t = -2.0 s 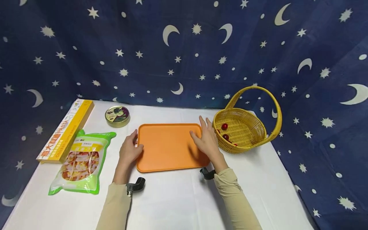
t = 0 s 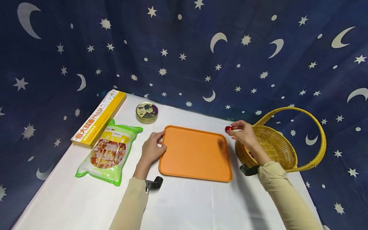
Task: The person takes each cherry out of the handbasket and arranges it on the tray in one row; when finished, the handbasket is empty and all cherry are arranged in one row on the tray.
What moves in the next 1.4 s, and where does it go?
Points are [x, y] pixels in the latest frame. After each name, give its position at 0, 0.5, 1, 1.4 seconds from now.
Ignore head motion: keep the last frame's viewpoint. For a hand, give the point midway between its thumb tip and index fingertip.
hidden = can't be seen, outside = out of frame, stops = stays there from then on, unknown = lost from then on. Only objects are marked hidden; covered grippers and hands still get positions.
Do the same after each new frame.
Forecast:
red cherry: [228, 129] [183, 131] stops
right hand: [230, 130] [186, 131] stops

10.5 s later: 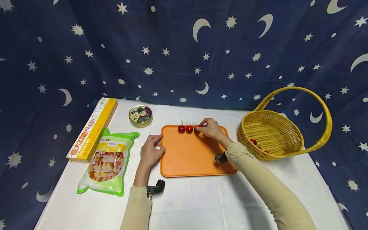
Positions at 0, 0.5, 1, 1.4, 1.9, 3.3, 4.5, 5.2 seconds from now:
dark red cherry: [253, 142] [253, 142] [253, 142] [253, 141] [254, 140] [229, 118] [203, 129] [203, 130]
right hand: [199, 128] [200, 129] [209, 126] [250, 126] [256, 139] [230, 118] [208, 127] [251, 120]

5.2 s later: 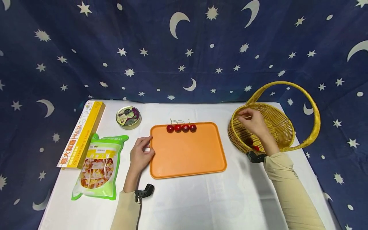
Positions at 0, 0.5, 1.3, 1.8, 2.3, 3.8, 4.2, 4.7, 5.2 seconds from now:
red cherry: [249, 142] [249, 142] [247, 136] [239, 122] [208, 121] [200, 128] stops

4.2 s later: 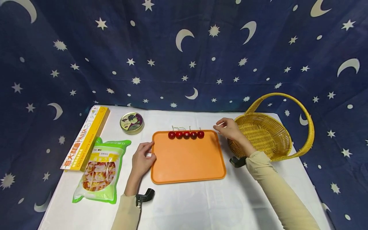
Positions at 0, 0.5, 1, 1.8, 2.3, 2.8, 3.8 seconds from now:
red cherry: [254, 156] [254, 156] [254, 156] [254, 156] [253, 156] [253, 155] [245, 134]
right hand: [217, 127] [243, 127] [253, 142] [254, 155] [252, 155] [251, 154] [245, 136]

